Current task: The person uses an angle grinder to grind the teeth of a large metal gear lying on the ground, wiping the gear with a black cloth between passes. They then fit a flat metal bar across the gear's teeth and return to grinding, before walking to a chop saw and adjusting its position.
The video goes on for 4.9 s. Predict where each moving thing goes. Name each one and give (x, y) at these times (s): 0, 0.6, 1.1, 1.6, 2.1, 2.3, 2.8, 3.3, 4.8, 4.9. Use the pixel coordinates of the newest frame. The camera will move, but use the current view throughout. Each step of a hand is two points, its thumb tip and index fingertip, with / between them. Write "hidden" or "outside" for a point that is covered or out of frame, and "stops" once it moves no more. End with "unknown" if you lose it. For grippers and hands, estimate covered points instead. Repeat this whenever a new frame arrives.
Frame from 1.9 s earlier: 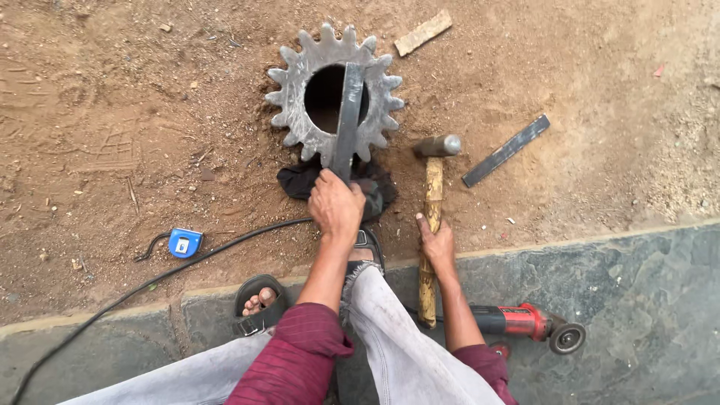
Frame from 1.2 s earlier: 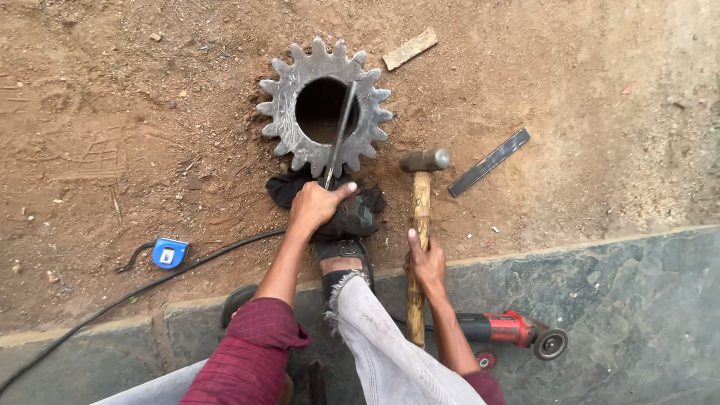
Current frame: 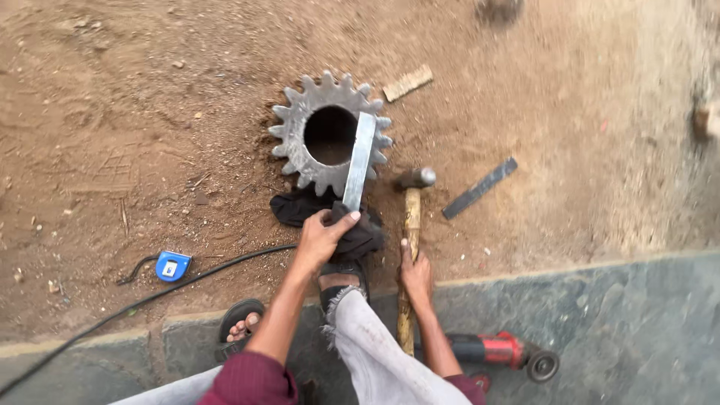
flat steel bar with a shiny face: (359, 163) (375, 166) (385, 152) (379, 146) (365, 155) (348, 148) (330, 165) (322, 164) (332, 171) (331, 171)
dark flat steel bar: (479, 188) (479, 188) (479, 188) (479, 188) (479, 188) (479, 188) (479, 188) (481, 188) (339, 153) (339, 153)
wooden-handled hammer: (409, 253) (394, 264) stops
black cloth: (332, 219) (352, 238) (320, 251) (315, 259) (313, 248) stops
left hand: (356, 216)/(345, 217) (369, 266)/(373, 250) (294, 279)/(290, 269) (286, 281)/(284, 273) (268, 267)/(262, 253) (274, 246)/(267, 235) (330, 179)/(326, 150) (278, 176)/(261, 154) (279, 172)/(266, 141) (277, 173)/(262, 143)
right hand: (404, 235)/(411, 252) (386, 193)/(369, 190) (409, 170)/(370, 165) (405, 161)/(362, 154) (363, 204)/(365, 191) (377, 200)/(379, 177) (415, 200)/(436, 186) (454, 185)/(487, 189) (382, 186)/(394, 171) (381, 185)/(393, 173)

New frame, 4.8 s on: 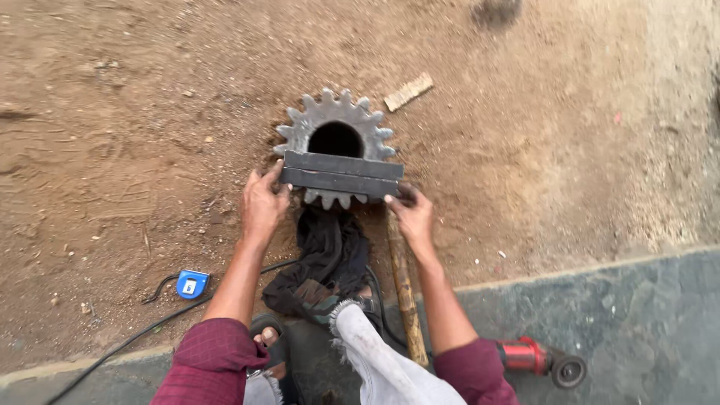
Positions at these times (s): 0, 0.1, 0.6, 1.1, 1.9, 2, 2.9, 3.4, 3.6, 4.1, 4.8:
left hand: (288, 187)/(274, 159) (286, 189)/(270, 161) (284, 191)/(278, 181) (287, 201)/(282, 190) (288, 170)/(284, 158) (286, 171)/(283, 160) (286, 179)/(281, 177) (296, 189)/(285, 172) (298, 186)/(286, 170) (298, 186)/(290, 173) (291, 188)/(287, 180)
right hand: (389, 194)/(400, 179) (389, 194)/(400, 181) (394, 192)/(400, 181) (395, 201)/(406, 184) (405, 176)/(408, 164) (405, 177)/(410, 166) (399, 179)/(407, 164) (403, 188)/(410, 175) stops

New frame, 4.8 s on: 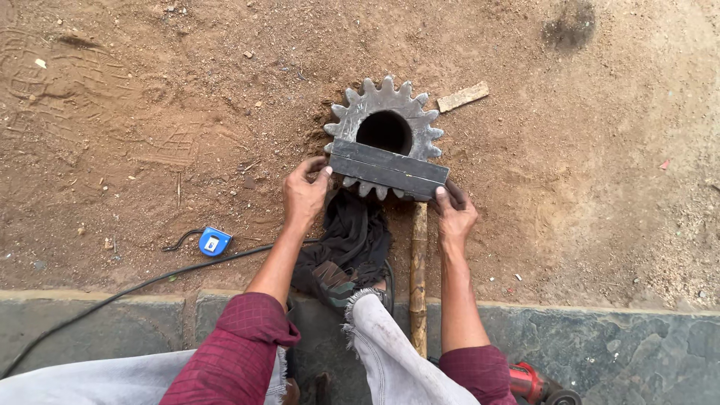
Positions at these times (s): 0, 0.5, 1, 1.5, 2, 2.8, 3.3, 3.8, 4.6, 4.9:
flat steel bar with a shiny face: (386, 178) (387, 179) (385, 178) (401, 142) (393, 138) (392, 141) (388, 148) stops
dark flat steel bar: (390, 161) (390, 161) (390, 161) (390, 161) (390, 164) (386, 179) stops
left hand: (328, 170)/(325, 162) (327, 170)/(325, 166) (325, 170)/(326, 170) (335, 133)/(337, 141) (332, 125)/(335, 134) (331, 134)/(333, 142) (325, 148)/(326, 152) (326, 148)/(322, 150) (326, 171)/(312, 167) (328, 179)/(322, 169)
right hand: (441, 189)/(447, 180) (441, 181)/(444, 176) (439, 194)/(442, 186) (459, 160)/(461, 151) (428, 174)/(448, 158) (429, 195)/(433, 194) (439, 156)/(451, 142) (440, 161)/(446, 150) (439, 208)/(449, 199) (423, 225)/(433, 214)

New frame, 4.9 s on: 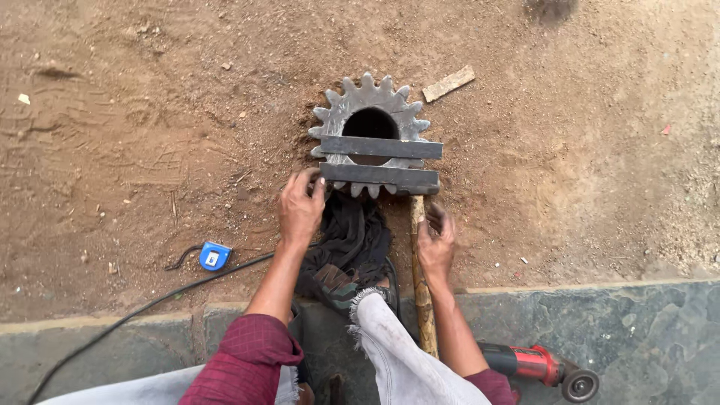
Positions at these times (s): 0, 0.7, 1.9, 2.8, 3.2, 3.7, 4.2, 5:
right hand: (423, 217)/(431, 204) (421, 187)/(431, 171) (424, 184)/(425, 185) (427, 184)/(428, 177) (428, 190)/(430, 179) (428, 190)/(430, 178) (425, 185)/(425, 180) (427, 183)/(425, 181)

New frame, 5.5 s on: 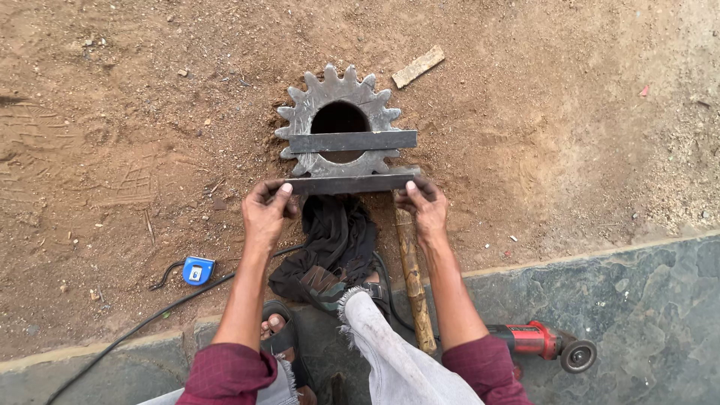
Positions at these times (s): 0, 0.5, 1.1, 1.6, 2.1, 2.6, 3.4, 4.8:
dark flat steel bar: (349, 185) (346, 180) (352, 181) (381, 184) (369, 167) (365, 169) (360, 176) (360, 175)
left hand: (288, 188)/(286, 183) (288, 188)/(284, 180) (291, 185)/(286, 176) (320, 202)/(312, 185) (315, 204)/(314, 184) (312, 189)/(309, 180) (303, 192)/(305, 179) (300, 172)/(297, 178)
right hand: (410, 186)/(410, 176) (406, 181)/(408, 173) (410, 178)/(407, 172) (420, 186)/(435, 168) (313, 196)/(306, 181) (408, 162)/(424, 149) (411, 168)/(420, 157) (413, 163)/(418, 160)

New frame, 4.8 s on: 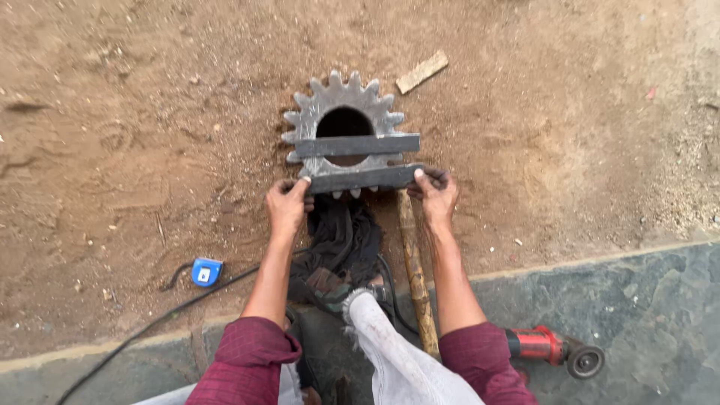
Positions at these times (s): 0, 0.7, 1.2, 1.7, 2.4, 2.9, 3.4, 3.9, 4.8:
red and black angle grinder: (531, 344) (531, 344) (528, 345) (530, 336) (504, 234) (490, 245) (411, 210) (399, 211) (406, 207)
left hand: (306, 176)/(303, 182) (325, 227)/(317, 220) (353, 194)/(352, 166) (365, 207)/(356, 172) (482, 315)/(480, 280) (446, 302)/(447, 275) (338, 182)/(327, 184) stops
right hand: (417, 167)/(422, 164) (380, 249)/(391, 240) (541, 319)/(549, 330) (521, 307)/(539, 318) (531, 220)/(499, 197) (495, 214)/(504, 200) (404, 228)/(443, 192) (400, 229)/(429, 188) (401, 226)/(435, 190)

